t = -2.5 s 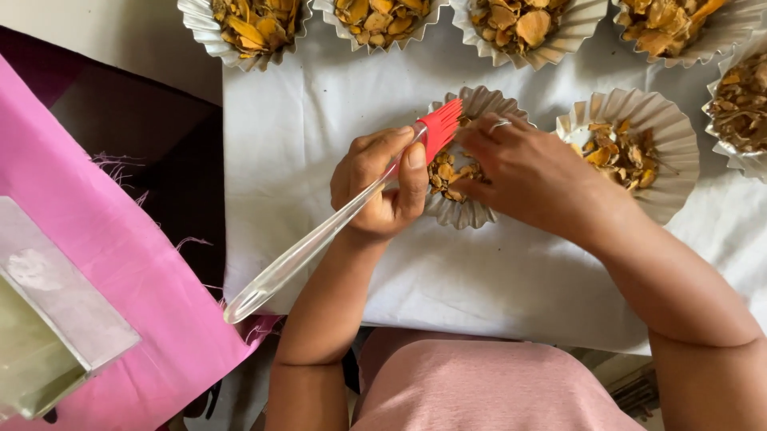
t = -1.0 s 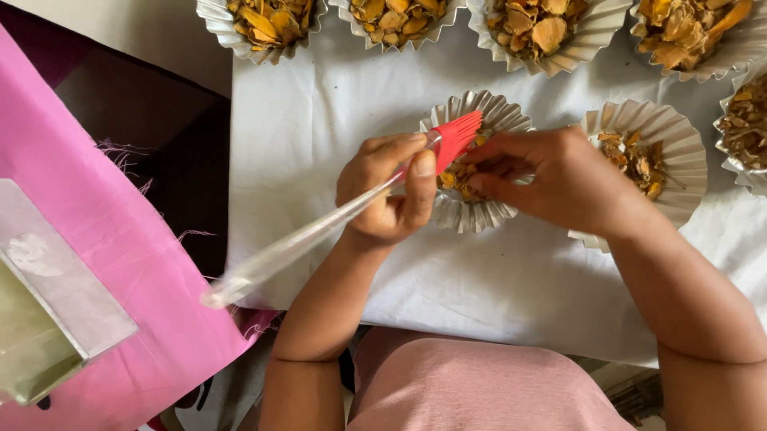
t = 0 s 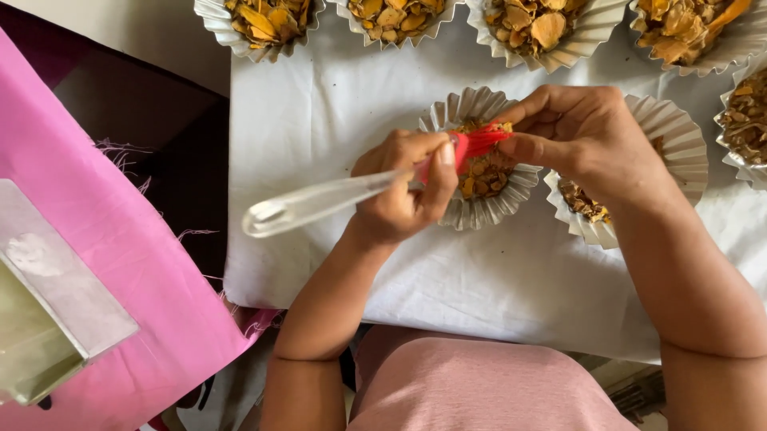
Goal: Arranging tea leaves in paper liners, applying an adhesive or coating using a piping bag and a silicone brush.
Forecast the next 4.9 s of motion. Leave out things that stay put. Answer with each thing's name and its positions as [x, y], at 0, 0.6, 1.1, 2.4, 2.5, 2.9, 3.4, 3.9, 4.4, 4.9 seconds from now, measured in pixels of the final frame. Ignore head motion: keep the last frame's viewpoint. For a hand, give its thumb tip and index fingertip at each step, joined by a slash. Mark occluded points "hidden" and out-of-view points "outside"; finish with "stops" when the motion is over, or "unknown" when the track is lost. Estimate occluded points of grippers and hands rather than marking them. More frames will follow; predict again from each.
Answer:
red silicone brush with clear handle: [383, 181] [365, 172] [354, 181] [338, 197] [342, 209] [358, 236] [369, 212] [347, 204] [345, 204] [359, 219]
pinch of dried leaves: [503, 129] [645, 158] hidden hidden hidden hidden hidden hidden hidden hidden
pinch of dried leaves: hidden hidden hidden [495, 142] [500, 134] [505, 135] [620, 183] hidden hidden hidden
left hand: [442, 155]/[438, 141] [435, 135]/[430, 124] [424, 133]/[425, 128] [407, 154]/[402, 139] [403, 174]/[394, 152] [429, 189]/[420, 170] [443, 160]/[437, 146] [418, 150]/[409, 137] [416, 146]/[414, 137] [427, 179]/[421, 162]
right hand: [504, 150]/[494, 130] [634, 170]/[640, 143] [489, 188]/[491, 172] [505, 158]/[494, 134] [511, 147]/[500, 128] [518, 144]/[512, 131] [630, 184]/[616, 167] [523, 167]/[516, 131] [462, 168]/[462, 168] [500, 161]/[483, 140]

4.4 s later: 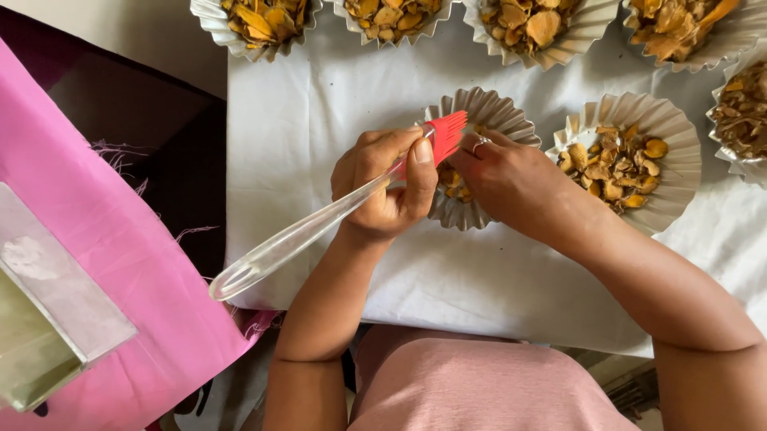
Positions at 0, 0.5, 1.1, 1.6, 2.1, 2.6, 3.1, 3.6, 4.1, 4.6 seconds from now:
red silicone brush with clear handle: [350, 201] [363, 216] [360, 205] [355, 199] [354, 200] [360, 208] [378, 212] [359, 199] [346, 198] [340, 198]
pinch of dried leaves: hidden [496, 143] [544, 146] hidden hidden hidden hidden hidden hidden hidden
left hand: [420, 142]/[417, 134] [431, 175]/[424, 158] [433, 159]/[423, 142] [429, 151]/[420, 135] [428, 145]/[425, 137] [432, 170]/[423, 151] [447, 168]/[439, 151] [432, 150]/[423, 135] [420, 143]/[418, 133] [414, 143]/[411, 130]
right hand: [463, 166]/[463, 165] [502, 157]/[485, 137] [559, 167]/[539, 144] [603, 162]/[611, 133] [478, 170]/[477, 158] [505, 157]/[497, 137] [516, 156]/[501, 136] [598, 162]/[596, 135] [487, 169]/[487, 166] [453, 165]/[459, 167]

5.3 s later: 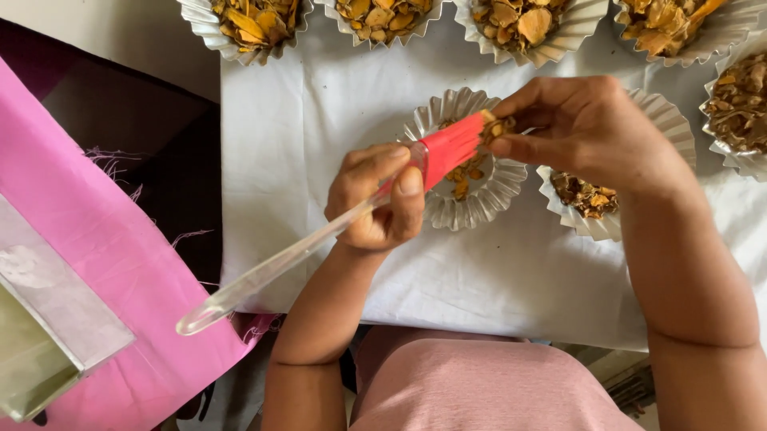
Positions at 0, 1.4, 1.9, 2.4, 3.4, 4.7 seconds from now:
red silicone brush with clear handle: [348, 218] [343, 202] [337, 206] [341, 203] [340, 188] [413, 164]
left hand: [411, 174]/[395, 154] [414, 145]/[406, 131] [407, 141]/[405, 131] [411, 141]/[409, 132] [406, 158]/[403, 146] [470, 153]/[464, 141]
right hand: [501, 154]/[489, 123] [503, 171]/[492, 133] [461, 187]/[467, 161] [459, 168]/[456, 166] [503, 155]/[492, 136] [597, 151]/[589, 118]

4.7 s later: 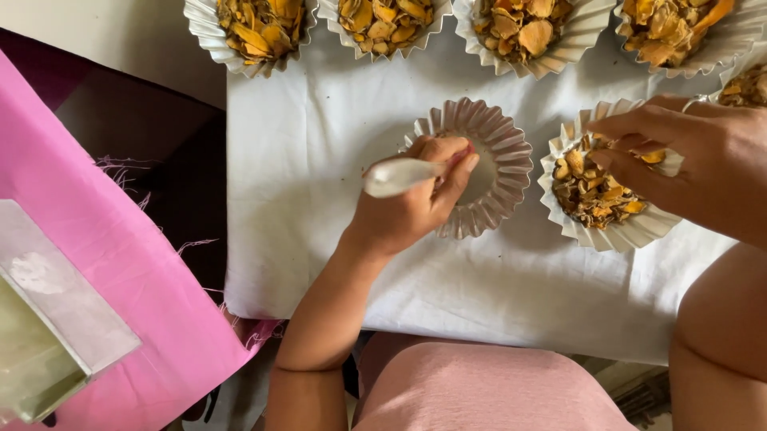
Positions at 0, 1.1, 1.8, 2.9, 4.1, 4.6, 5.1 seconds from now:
red silicone brush with clear handle: [413, 172] [430, 164] [311, 199] [307, 207] [424, 150] [390, 142] [299, 188]
left hand: [470, 162]/[464, 150] [453, 153]/[445, 148] [385, 135]/[380, 124] [383, 166]/[379, 148] [466, 147]/[459, 147] [444, 142]/[437, 144] [373, 128]/[364, 116]
right hand: [599, 160]/[591, 126] [573, 160]/[565, 134] [431, 170]/[437, 158] [472, 148]/[466, 136] [645, 151]/[624, 141] [614, 147]/[614, 131] [421, 174]/[438, 136]

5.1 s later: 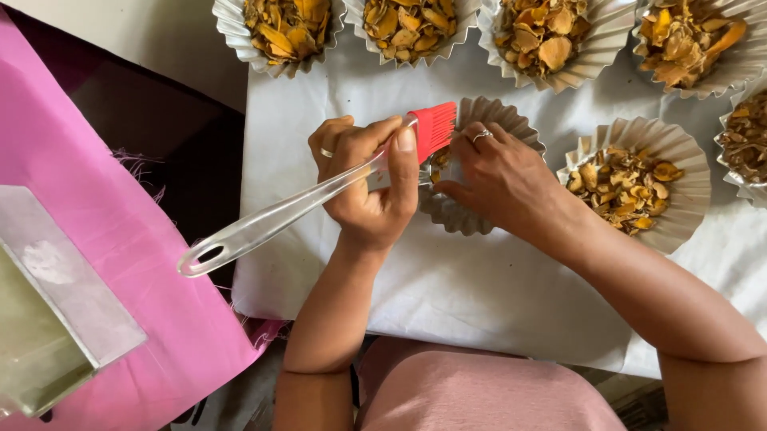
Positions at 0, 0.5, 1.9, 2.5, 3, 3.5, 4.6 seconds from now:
red silicone brush with clear handle: [330, 188] [336, 183] [347, 171] [330, 160] [306, 174] [311, 174] [378, 137]
pinch of dried leaves: [439, 165] [434, 172] [508, 167] hidden hidden hidden hidden
left hand: [407, 133]/[398, 121] [414, 132]/[404, 121] [424, 154]/[427, 147] [413, 135]/[416, 132] [391, 128]/[392, 128] [398, 131]/[397, 129] [443, 126]/[441, 129]
right hand: [438, 182]/[457, 145] [431, 174]/[446, 162] [522, 170]/[513, 158] [625, 172]/[627, 159] [431, 184]/[427, 177] [471, 173]/[462, 164] [674, 190]/[658, 150]

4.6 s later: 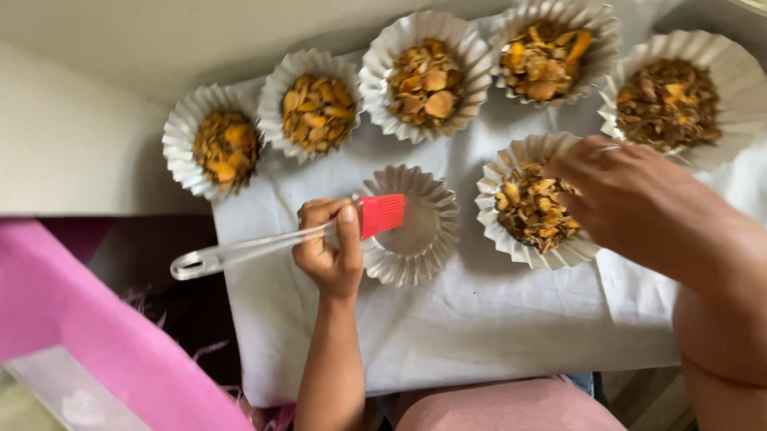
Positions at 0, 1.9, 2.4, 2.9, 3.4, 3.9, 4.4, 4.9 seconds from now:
red silicone brush with clear handle: [294, 237] [325, 224] [317, 222] [307, 219] [298, 214] stops
fluted liner with dark brown dried leaves: [678, 102] [678, 102] [678, 102] [661, 122] [560, 168] [508, 183] [492, 196] [492, 196]
left hand: [344, 210]/[348, 209] [373, 204]/[372, 202] [359, 204]/[358, 200] [350, 200]/[348, 197] [341, 198]/[341, 197] [339, 199]/[339, 199] [340, 201]/[341, 201] [348, 201]/[347, 198]

